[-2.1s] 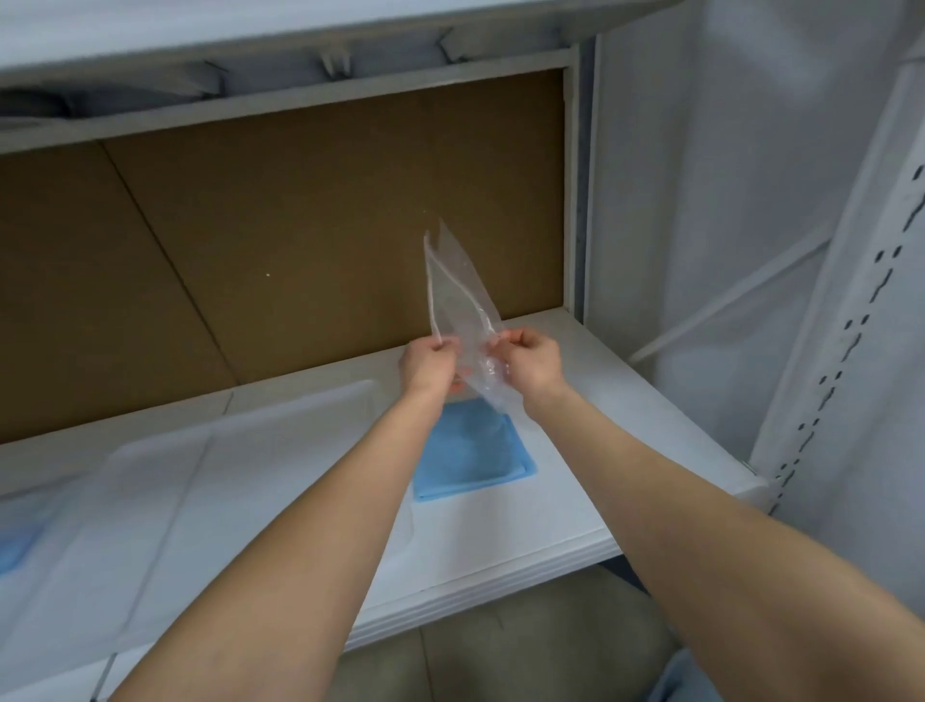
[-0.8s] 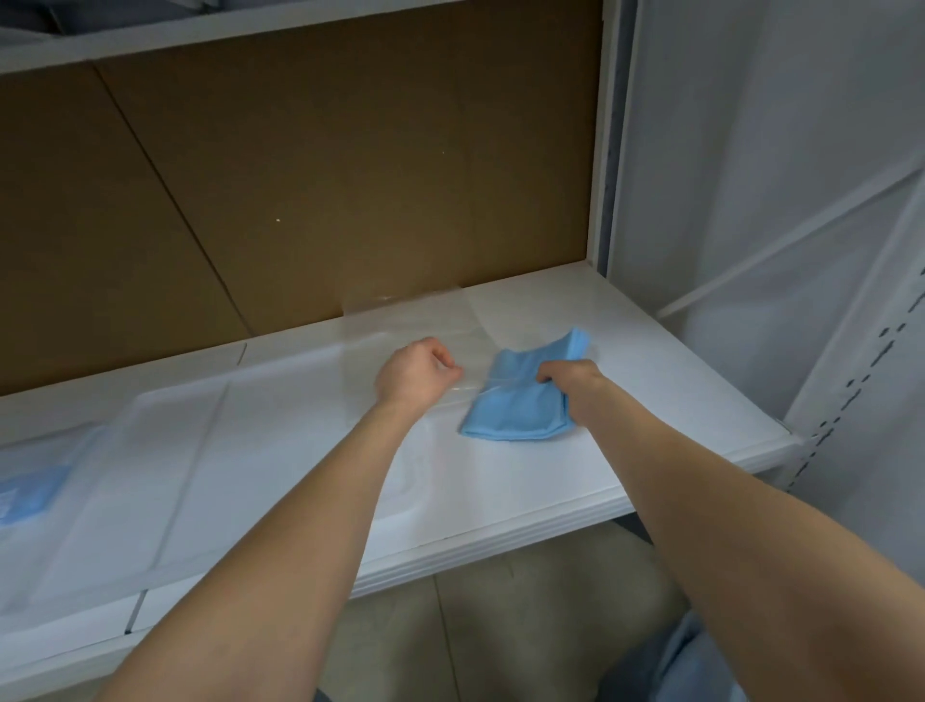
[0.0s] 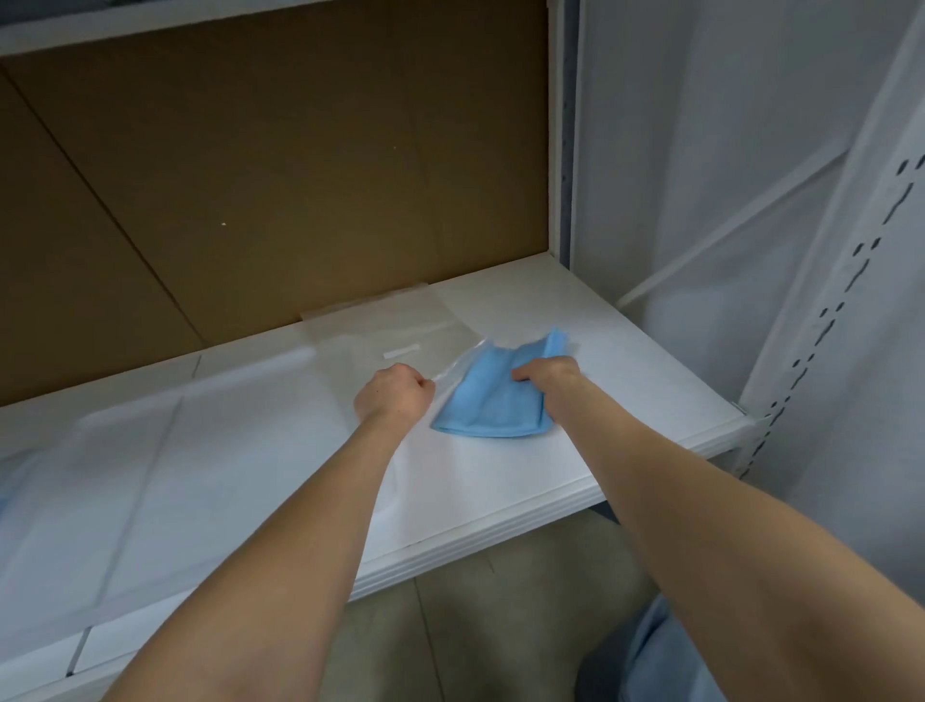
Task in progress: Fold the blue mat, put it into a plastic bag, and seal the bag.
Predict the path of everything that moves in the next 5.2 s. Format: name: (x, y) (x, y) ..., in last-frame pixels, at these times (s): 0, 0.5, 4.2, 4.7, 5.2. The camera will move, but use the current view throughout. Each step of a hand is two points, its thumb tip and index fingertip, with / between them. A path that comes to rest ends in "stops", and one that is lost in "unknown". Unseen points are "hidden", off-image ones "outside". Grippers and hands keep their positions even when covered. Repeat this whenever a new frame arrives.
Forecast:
clear plastic zip bag: (397, 355) (399, 352) (482, 375) (485, 393) (463, 387)
folded blue mat: (496, 391) (535, 336) hidden (465, 363) (459, 352)
left hand: (416, 383)/(417, 407) (437, 390)/(443, 398) (481, 372)/(487, 366) (506, 414)/(486, 439) (402, 403)/(407, 373)
right hand: (507, 375)/(526, 376) (554, 333)/(548, 326) unknown

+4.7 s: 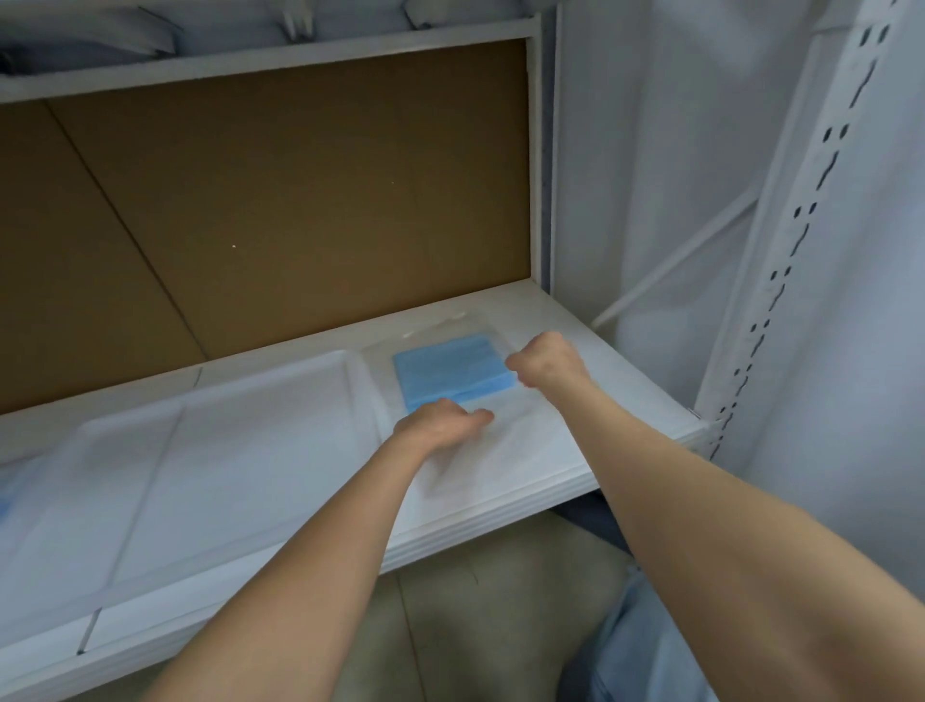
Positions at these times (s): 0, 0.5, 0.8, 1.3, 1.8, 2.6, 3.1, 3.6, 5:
clear plastic zip bag: (470, 398) (450, 395) (454, 399) (462, 402) (461, 357) (462, 371) (471, 375) (489, 381) (479, 374)
folded blue mat: (452, 369) (447, 363) (447, 366) (447, 374) (457, 367) (465, 397) (469, 390) (486, 389) (470, 393)
left hand: (488, 416)/(470, 440) (394, 409)/(399, 384) (407, 420)/(428, 398) (442, 470)/(443, 437) (410, 368)/(414, 374) (383, 349)/(375, 349) (436, 326)/(421, 305) (527, 329)/(516, 332) (478, 341)/(467, 343)
right hand: (514, 362)/(519, 365) (507, 366)/(513, 369) (518, 390)/(527, 395) (546, 394)/(541, 389) (515, 329)/(524, 331) (531, 330)/(531, 334) (533, 324)/(529, 326) (533, 323)/(529, 327) (537, 315)/(534, 323)

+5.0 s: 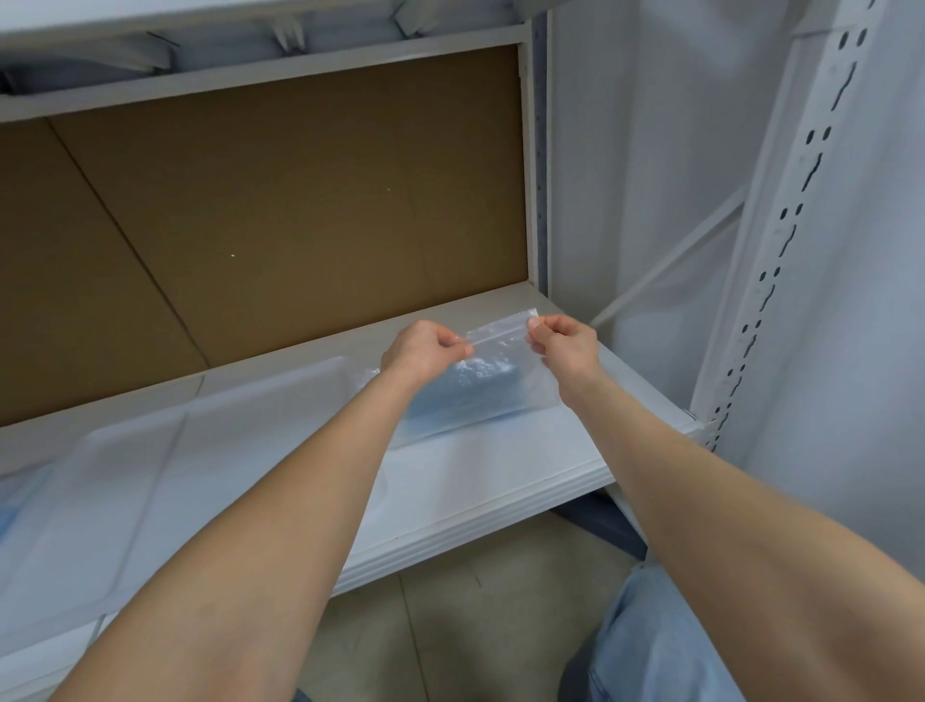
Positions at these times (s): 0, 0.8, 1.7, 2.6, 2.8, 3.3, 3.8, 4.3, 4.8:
clear plastic zip bag: (474, 379) (474, 383) (464, 382) (460, 387) (459, 386) (457, 388) (457, 388) stops
left hand: (472, 346)/(462, 348) (489, 332)/(482, 344) (453, 339)/(450, 344) (440, 348)/(433, 350) (421, 345)/(419, 348) (451, 345)/(447, 342) (453, 338)/(456, 344) stops
right hand: (530, 319)/(527, 327) (493, 327)/(505, 306) (510, 332)/(499, 331) (482, 334)/(476, 337) (485, 331)/(478, 337) (469, 335)/(467, 336) (476, 334)/(473, 335) (505, 331)/(498, 335) (487, 331)/(484, 320)

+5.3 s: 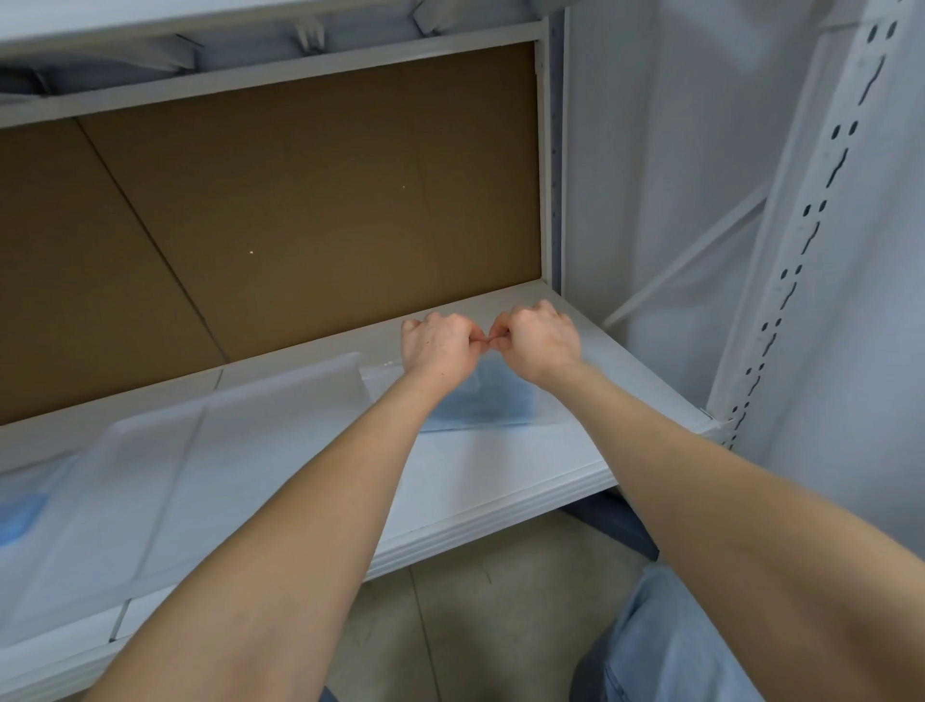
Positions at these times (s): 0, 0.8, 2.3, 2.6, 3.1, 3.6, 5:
left hand: (481, 331)/(482, 336) (447, 334)/(449, 338) (400, 341)/(394, 341) (399, 341)/(404, 348) (408, 337)/(415, 347) (444, 344)/(449, 340) (425, 338)/(429, 335)
right hand: (497, 328)/(490, 327) (482, 332)/(481, 324) (502, 327)/(494, 329) (506, 324)/(497, 327) (511, 324)/(501, 329) (456, 342)/(459, 342) (483, 329)/(479, 335)

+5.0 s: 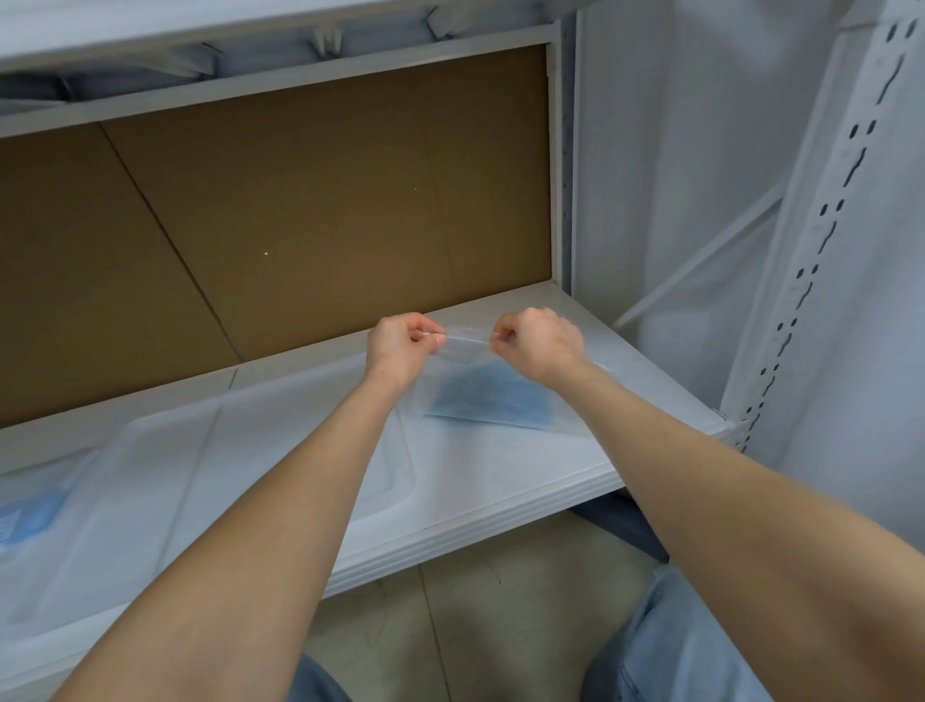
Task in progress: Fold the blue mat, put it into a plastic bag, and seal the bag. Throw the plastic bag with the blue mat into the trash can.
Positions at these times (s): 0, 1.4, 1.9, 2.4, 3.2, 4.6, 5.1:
clear plastic zip bag: (491, 379) (486, 373) (484, 383) (487, 389) (490, 389) (696, 431) (825, 590)
folded blue mat: (491, 395) (484, 392) (484, 392) (487, 397) (491, 400) (706, 445) (838, 608)
left hand: (439, 338)/(443, 334) (423, 362)/(397, 344) (462, 388)/(413, 375) (464, 393)/(443, 393) (450, 385)/(451, 386) (639, 378)/(636, 344) (795, 517)/(775, 506)
right hand: (497, 329)/(493, 335) (572, 331)/(566, 326) (503, 387)/(542, 337) (517, 396)/(549, 357) (547, 378)/(537, 373) (712, 423)/(717, 414) (831, 569)/(835, 561)

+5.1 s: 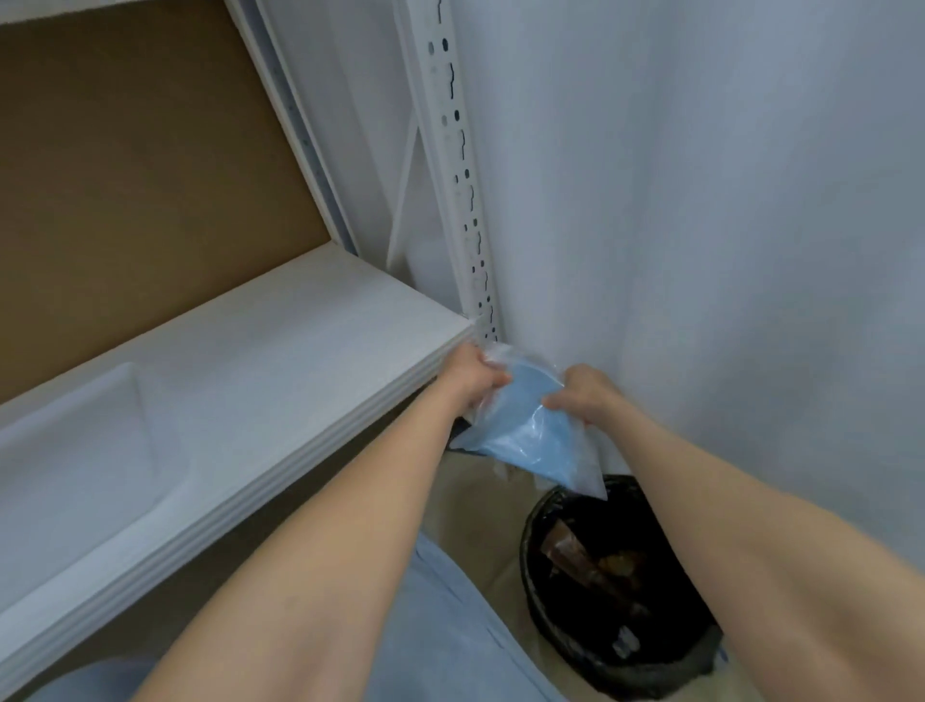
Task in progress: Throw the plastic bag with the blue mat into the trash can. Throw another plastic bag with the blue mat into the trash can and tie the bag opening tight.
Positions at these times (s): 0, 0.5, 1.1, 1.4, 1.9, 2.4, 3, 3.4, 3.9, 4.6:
clear plastic zip bag: (528, 420) (590, 506) (606, 568) (602, 593) (588, 595) (588, 595) hidden hidden hidden hidden
folded blue mat: (528, 427) (593, 518) (610, 580) (604, 612) (592, 613) (592, 613) hidden hidden hidden hidden
translucent plastic tray: (51, 492) (51, 492) (51, 492) (51, 492) (51, 492) (51, 492) (51, 492) outside (66, 482) (141, 440)
left hand: (510, 377)/(500, 374) (572, 472)/(578, 474) (565, 536)/(574, 543) (566, 522)/(558, 515) (496, 431)/(495, 430) (223, 374)/(225, 356) outside outside (66, 468)/(47, 469) (83, 437)/(71, 431)
right hand: (547, 406)/(555, 401) (605, 485)/(609, 493) (638, 557)/(639, 554) (621, 578)/(622, 579) (527, 420)/(538, 406) (318, 351)/(322, 314) (105, 442)/(112, 407) (131, 441)/(126, 412) (218, 391)/(216, 380) (189, 376)/(180, 354)

